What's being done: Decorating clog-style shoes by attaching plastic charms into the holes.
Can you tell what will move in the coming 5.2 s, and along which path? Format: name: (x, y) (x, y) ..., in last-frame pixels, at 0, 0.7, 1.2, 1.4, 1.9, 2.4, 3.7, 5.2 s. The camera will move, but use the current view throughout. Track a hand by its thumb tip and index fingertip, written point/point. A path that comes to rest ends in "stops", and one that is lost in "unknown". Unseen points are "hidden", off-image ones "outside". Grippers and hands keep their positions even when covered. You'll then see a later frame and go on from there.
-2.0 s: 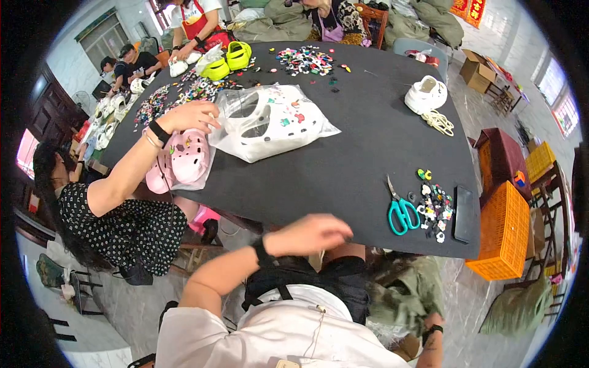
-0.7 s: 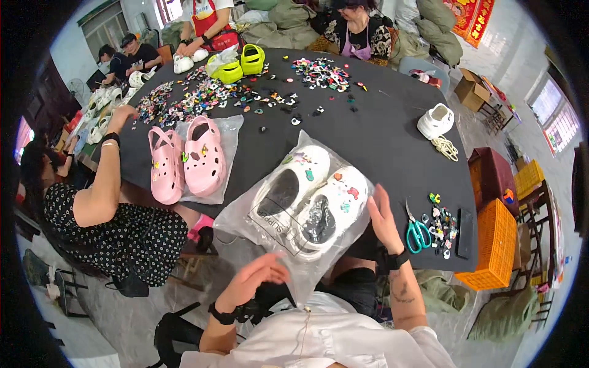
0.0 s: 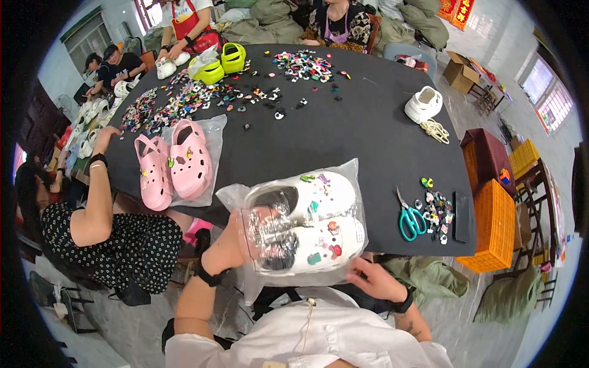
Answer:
white clog with red mouse charm: (311, 247) (293, 249) (253, 258) (243, 263) (187, 249) (177, 240) (196, 228) (379, 203)
white clog with green charms: (304, 197) (291, 199) (238, 199) (223, 203) (154, 215) (142, 237) hidden (322, 190)
clear plastic bag: (294, 225) (297, 230) (289, 215) (282, 204) (312, 187) (313, 186) (327, 197) (333, 205)
purple charm: (323, 179) (313, 184) (241, 182) (230, 188) (145, 202) hidden hidden (315, 166)
orange basketball charm: (333, 227) (312, 232) (252, 240) (243, 248) (173, 236) hidden hidden (378, 167)
left hand: (277, 246)/(275, 212) (262, 227)/(266, 221) (207, 248)/(210, 237) (199, 256)/(201, 246) (160, 265)/(155, 251) (163, 262)/(158, 246) (177, 253)/(174, 235) (332, 247)/(336, 231)
right hand: (351, 273)/(354, 269) (367, 203)/(364, 215) (336, 198)/(333, 201) (351, 189)/(350, 195) (391, 173)/(404, 147) (324, 223)/(317, 208) (383, 224)/(373, 234) (403, 234)/(406, 223)

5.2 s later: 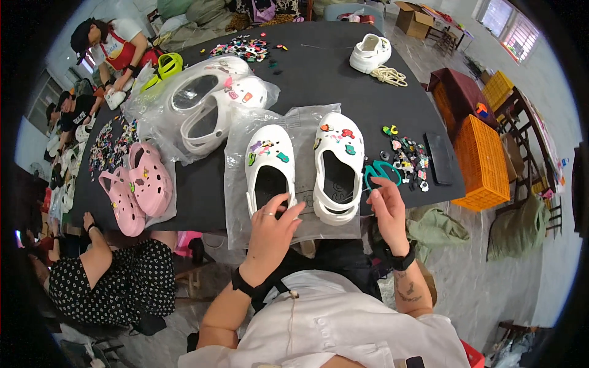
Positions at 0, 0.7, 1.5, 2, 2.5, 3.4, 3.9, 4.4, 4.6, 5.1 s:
white clog with red mouse charm: (338, 166) (336, 159) (285, 249) (279, 184) (271, 172) stops
white clog with green charms: (271, 168) (282, 151) (290, 181) (327, 152) (323, 161) stops
purple charm: (256, 146) (277, 128) (328, 194) (346, 186) (338, 178) stops
orange basketball charm: (326, 128) (323, 173) (317, 255) (303, 207) (295, 204) (280, 199) stops
left hand: (298, 224)/(296, 207) (341, 171)/(310, 167) (256, 218)/(261, 208) (298, 147)/(301, 149) (333, 207)/(336, 163) (288, 229)/(279, 205) (289, 231)/(275, 208) stops
right hand: (373, 192)/(374, 179) (336, 222)/(357, 183) (352, 212)/(350, 193) (362, 211)/(361, 196) (497, 315)/(451, 307) unknown

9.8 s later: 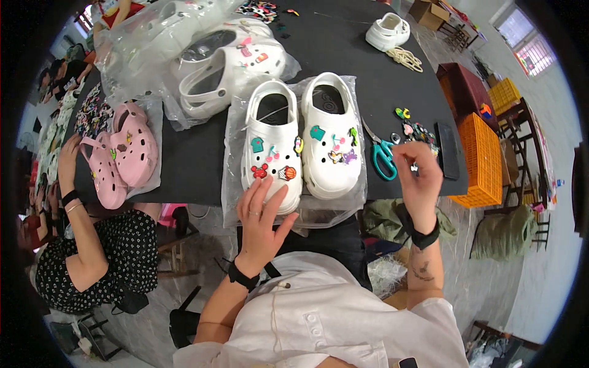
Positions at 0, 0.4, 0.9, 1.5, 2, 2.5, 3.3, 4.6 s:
left hand: (293, 215)/(283, 189) (317, 216)/(322, 198) (278, 185)/(249, 178) (296, 187)/(276, 185) (297, 189)/(283, 183) (321, 203)/(329, 179) (321, 200)/(327, 175) (269, 175)/(249, 174)
right hand: (397, 156)/(401, 149) (338, 172)/(360, 162) (337, 169)/(363, 166) (335, 165)/(359, 165) (343, 162)/(353, 162) (349, 161)/(356, 162) (427, 147)/(430, 160) outside

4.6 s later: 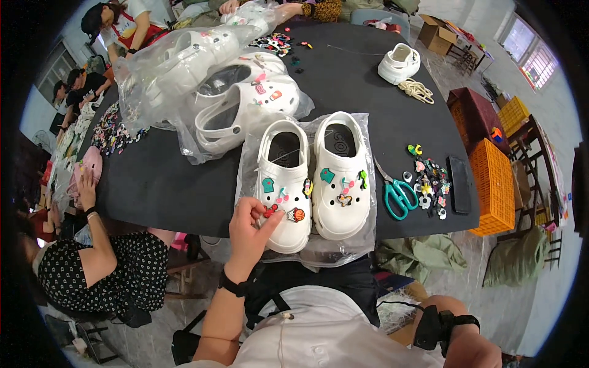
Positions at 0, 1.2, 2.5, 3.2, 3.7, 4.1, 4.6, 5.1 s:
left hand: (278, 215)/(258, 212) (271, 210)/(262, 211) (266, 209)/(261, 213) (277, 214)/(270, 213) (275, 212)/(285, 192) (274, 210)/(283, 188) (296, 197)/(290, 162) (298, 196)/(293, 166)

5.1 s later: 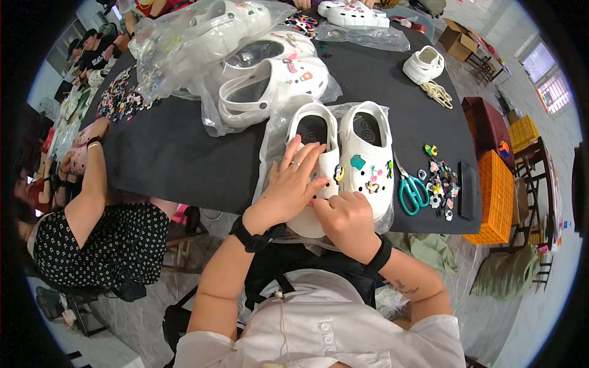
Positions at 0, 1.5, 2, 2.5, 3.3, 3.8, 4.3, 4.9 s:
left hand: (323, 180)/(321, 149) (310, 175)/(309, 141) (308, 176)/(308, 141) (311, 176)/(311, 141) (309, 178)/(308, 143) (255, 194)/(245, 172) (301, 154)/(301, 131) (268, 152)/(262, 138)
right hand: (319, 207)/(330, 215) outside unknown

